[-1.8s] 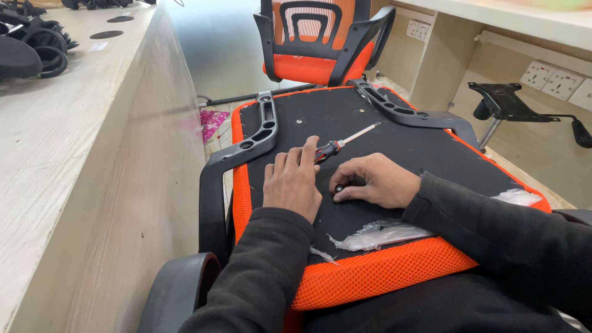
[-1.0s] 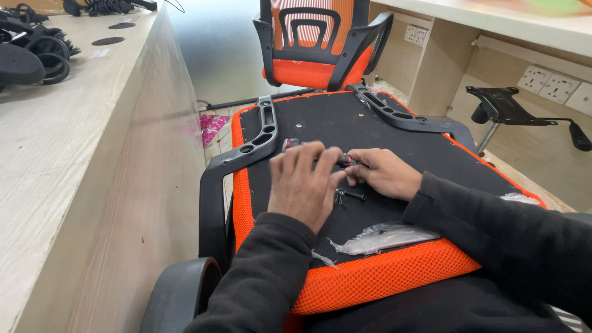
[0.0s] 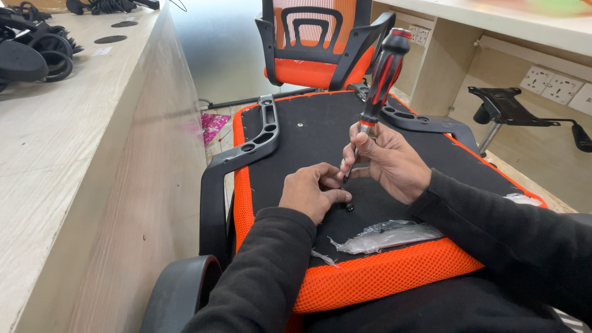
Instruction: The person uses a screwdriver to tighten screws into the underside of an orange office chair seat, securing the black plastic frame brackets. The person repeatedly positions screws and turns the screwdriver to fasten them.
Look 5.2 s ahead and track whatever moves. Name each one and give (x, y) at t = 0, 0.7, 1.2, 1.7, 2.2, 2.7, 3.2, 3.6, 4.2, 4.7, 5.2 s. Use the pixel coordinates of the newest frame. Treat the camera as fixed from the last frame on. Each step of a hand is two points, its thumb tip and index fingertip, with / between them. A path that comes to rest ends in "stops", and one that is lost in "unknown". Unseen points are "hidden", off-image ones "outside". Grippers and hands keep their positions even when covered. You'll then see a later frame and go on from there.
red and black screwdriver: (372, 111) (355, 121) (337, 126) (339, 127) (342, 124) stops
right hand: (362, 135)/(354, 141) (344, 160)/(338, 164) (341, 162)/(331, 165) (340, 165)/(333, 166) (340, 163)/(338, 162) (343, 160)/(334, 162) (343, 160)/(335, 159) (341, 162)/(340, 160) (344, 158)/(336, 158) (341, 161)/(337, 158) (343, 157)/(335, 156)

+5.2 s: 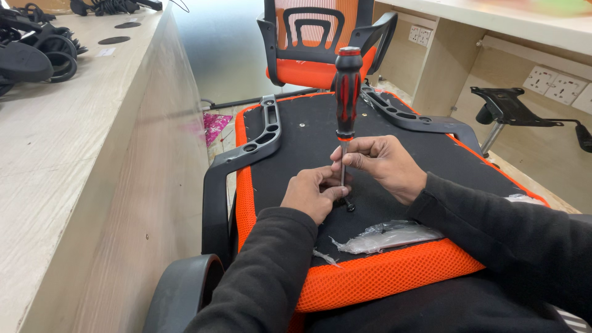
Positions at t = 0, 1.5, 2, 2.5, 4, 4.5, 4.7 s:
right hand: (346, 158)/(337, 158) (345, 163)/(338, 161) (345, 162)/(336, 160) (342, 165)/(337, 162) (344, 165)/(335, 161) (343, 169)/(339, 164) (341, 170)/(338, 165)

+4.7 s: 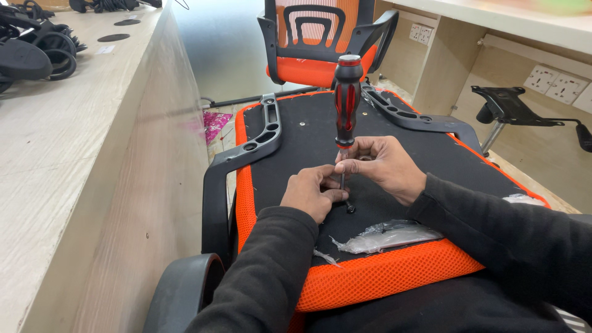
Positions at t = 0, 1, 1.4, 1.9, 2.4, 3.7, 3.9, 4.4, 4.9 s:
black screw: (350, 207) (341, 212) (337, 206) (337, 199) hidden hidden hidden hidden hidden
left hand: (344, 194)/(346, 179) (345, 192)/(346, 179) (344, 191)/(354, 182) (344, 186)/(348, 179) (332, 209)/(333, 203) (352, 184)/(344, 178) (351, 181)/(344, 181) (349, 192)/(344, 189) (349, 197)/(339, 192)

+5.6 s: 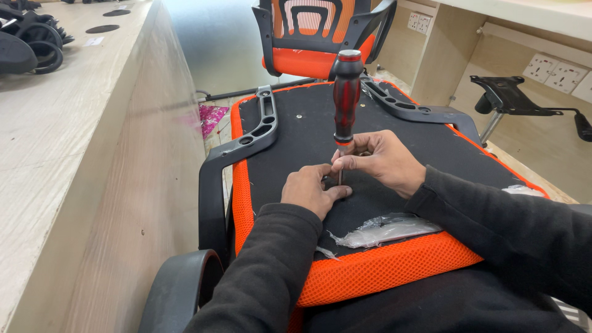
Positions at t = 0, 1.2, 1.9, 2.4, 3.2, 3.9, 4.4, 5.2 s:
red and black screwdriver: (344, 127) (340, 127) (340, 129) (365, 122) (436, 82) (420, 93) (383, 86) (313, 41)
orange chair seat with black underside and armrests: (371, 175) (371, 175) (371, 175) (371, 175) (365, 151) (349, 143) (345, 148) (340, 124)
left hand: (348, 191)/(337, 178) (344, 192)/(340, 186) (344, 194)/(341, 190) (333, 167)/(335, 176) (275, 131)/(238, 117) (270, 126)/(234, 123) (277, 105)/(255, 113) (279, 67)/(287, 77)
right hand: (341, 164)/(336, 160) (344, 153)/(327, 147) (350, 140)/(332, 136) (368, 123)/(353, 121) (434, 89)/(441, 89) (420, 100)/(426, 101) (382, 95)/(387, 92) (306, 50)/(304, 50)

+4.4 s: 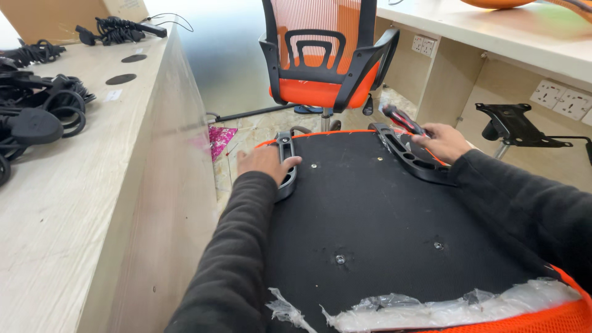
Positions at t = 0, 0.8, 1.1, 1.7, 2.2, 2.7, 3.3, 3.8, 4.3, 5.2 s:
red and black screwdriver: (415, 129) (342, 86) (341, 85) (332, 87) (328, 90) (315, 93) (320, 94) (318, 93) (326, 94) (322, 96)
orange chair seat with black underside and armrests: (379, 220) (376, 197) stops
left hand: (299, 158)/(273, 164) (301, 109)/(308, 118) (308, 108)/(313, 114) (330, 130)/(326, 124) (330, 139)/(319, 130) (328, 142)/(317, 134) (329, 140)/(316, 137) (327, 139)/(316, 134) (327, 145)/(322, 138) (329, 139)/(316, 134)
right hand: (414, 140)/(419, 135) (334, 97)/(331, 94) (334, 95)/(332, 92) (328, 89)/(325, 92) (324, 95)/(323, 94) (318, 99)/(315, 96) (317, 113)/(317, 110) (317, 114)/(314, 114) (322, 114)/(319, 116) (318, 118)/(317, 117)

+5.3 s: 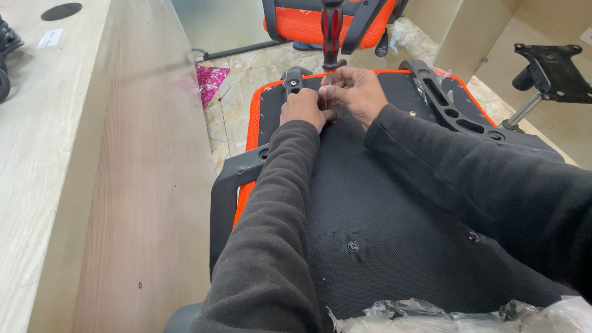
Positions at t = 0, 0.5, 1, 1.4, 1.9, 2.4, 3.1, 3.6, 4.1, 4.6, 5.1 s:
red and black screwdriver: (330, 58) (334, 58) (329, 57) (331, 55) (332, 56) (329, 54) (321, 60) (325, 59) (341, 53) (339, 55) (338, 111)
right hand: (323, 89)/(325, 84) (325, 86)/(326, 84) (322, 86)/(325, 84) (327, 84)/(323, 84) (324, 85)/(321, 86) (325, 81)/(320, 84) (319, 87)/(319, 84) (323, 83)/(323, 81) (329, 81)/(329, 79) (328, 81)/(327, 78) (362, 128)/(351, 128)

